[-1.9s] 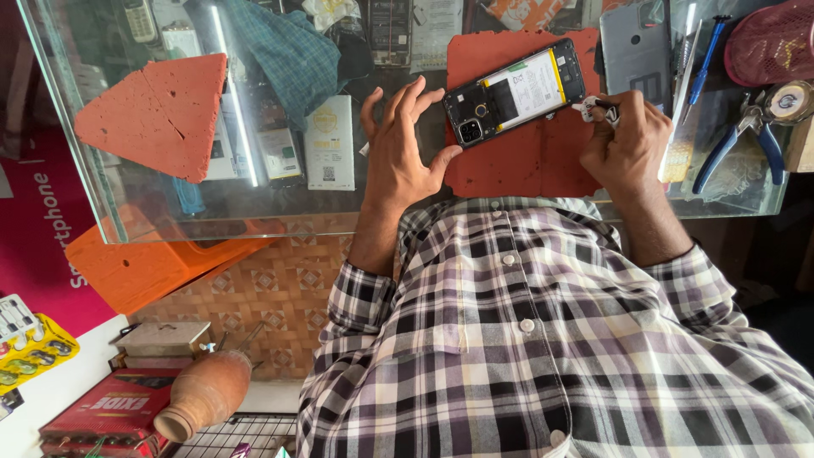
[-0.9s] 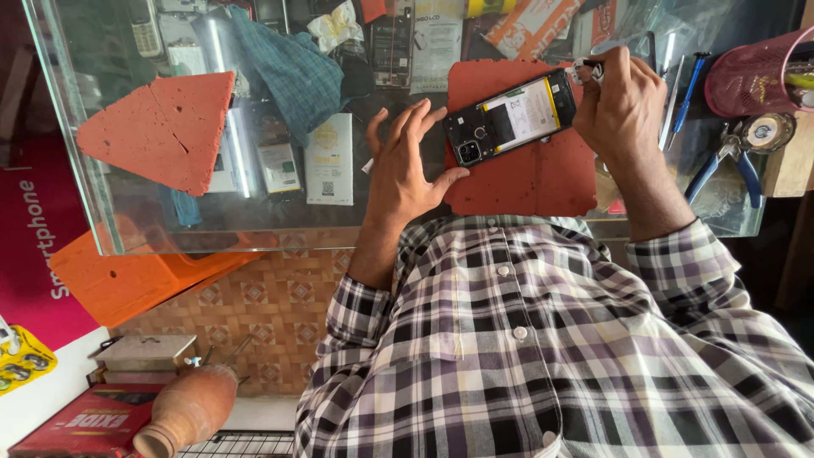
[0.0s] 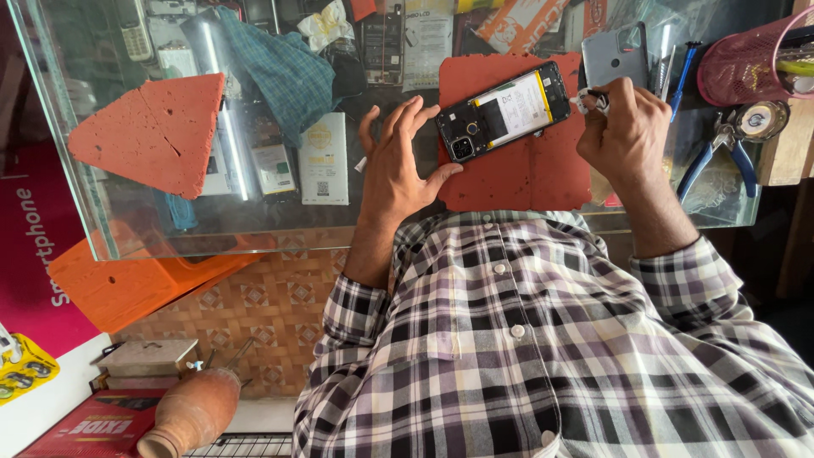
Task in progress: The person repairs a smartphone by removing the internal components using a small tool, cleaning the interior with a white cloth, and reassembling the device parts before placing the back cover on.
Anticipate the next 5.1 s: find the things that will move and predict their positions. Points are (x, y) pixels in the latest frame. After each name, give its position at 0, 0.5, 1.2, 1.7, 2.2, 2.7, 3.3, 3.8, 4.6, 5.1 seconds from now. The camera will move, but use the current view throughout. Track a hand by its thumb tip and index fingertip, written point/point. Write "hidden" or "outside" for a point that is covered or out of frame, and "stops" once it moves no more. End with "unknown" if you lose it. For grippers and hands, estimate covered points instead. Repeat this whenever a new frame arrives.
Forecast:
opened black smartphone: (504, 112) (502, 113) (509, 105) (491, 116) (483, 121) (494, 118) (499, 115) stops
crumpled white glue tube: (593, 102) (589, 118) (456, 110) (467, 99) (489, 86) (518, 72) (558, 58) (583, 52) (591, 85) (595, 124)
right hand: (596, 99)/(606, 104) (593, 112)/(598, 111) (460, 111)/(468, 100) (475, 96)/(484, 94) (489, 81)/(506, 79) (511, 71)/(527, 65) (555, 53)/(573, 65) (581, 49)/(596, 54) (593, 79)/(604, 85) (591, 113)/(604, 119)

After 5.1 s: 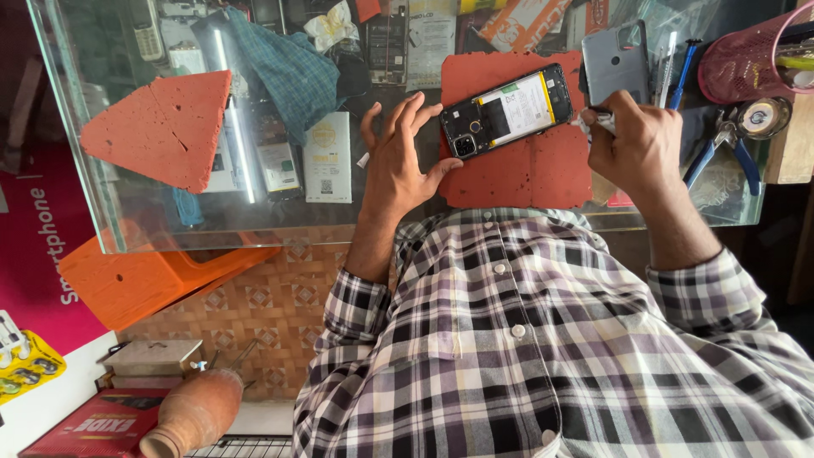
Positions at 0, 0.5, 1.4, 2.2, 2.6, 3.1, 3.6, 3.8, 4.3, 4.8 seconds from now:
crumpled white glue tube: (598, 121) (627, 97) (366, 178) (366, 161) (347, 125) (419, 171) (465, 194) (479, 198) stops
left hand: (467, 164)/(418, 97) (346, 144)/(342, 127) (370, 168)/(364, 158) (387, 145)/(377, 137) (351, 125)/(342, 120) (454, 168)/(460, 166) (489, 177)/(493, 153) (486, 197)/(493, 166) (489, 201)/(495, 168) (492, 201)/(498, 168)
right hand: (594, 110)/(607, 116) (616, 111)/(630, 73) (496, 202)/(490, 165) (501, 175)/(487, 170) (509, 187)/(490, 190) (477, 195)/(485, 169) (533, 180)/(534, 180) (527, 207)/(540, 210) stops

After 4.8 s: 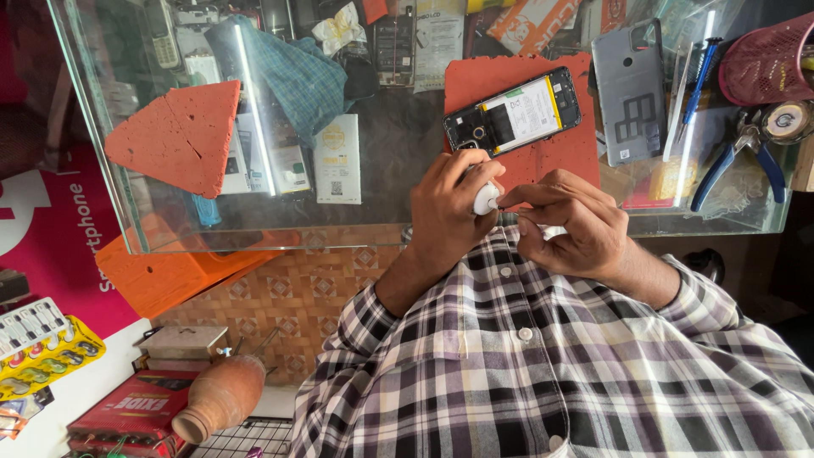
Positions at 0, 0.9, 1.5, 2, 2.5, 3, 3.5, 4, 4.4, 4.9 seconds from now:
crumpled white glue tube: (487, 198) (490, 198) (492, 196) (496, 192) (635, 108) (553, 176) (524, 184) (523, 188) (525, 187) (532, 192)
left hand: (496, 200)/(499, 168) (497, 197)/(502, 167) (501, 192)/(502, 164) (496, 188)/(498, 160) (545, 185)/(507, 104) (553, 221)/(550, 152) (536, 202)/(532, 170) (540, 209)/(540, 177) (542, 204)/(536, 175) (544, 209)/(541, 181)
right hand: (521, 208)/(538, 212) (523, 207)/(544, 208) (527, 207)/(547, 212) (522, 210)/(514, 193) (670, 140)/(687, 124) (588, 192)/(599, 168) (582, 169)/(579, 155) (564, 184)/(568, 179) (574, 183)/(579, 176) (573, 181)/(578, 187)

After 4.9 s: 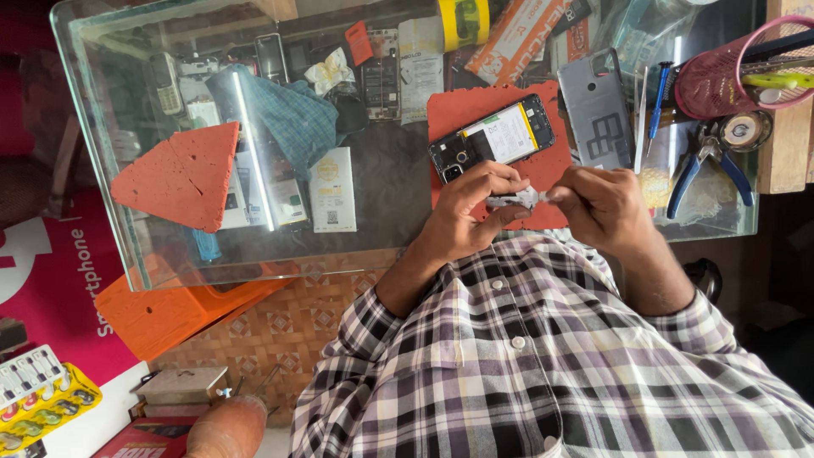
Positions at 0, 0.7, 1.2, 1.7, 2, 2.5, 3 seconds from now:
crumpled white glue tube: (514, 200) (521, 198) (535, 192) (764, 51) stops
grey phone back cover: (595, 112) (595, 112) (595, 112) (595, 112) (595, 112) (602, 104) (601, 83)
left hand: (526, 215)/(521, 189) (531, 216)/(531, 186) (532, 215)/(524, 168) (475, 194)/(434, 138) (472, 191)/(432, 134) (468, 184)/(426, 130) (464, 181)/(433, 123)
right hand: (552, 188)/(558, 194) (554, 192)/(565, 192) (544, 200)/(547, 164) (781, 83)/(791, 45) (676, 116)/(700, 83) (598, 132)/(639, 94) (605, 105)/(630, 55)

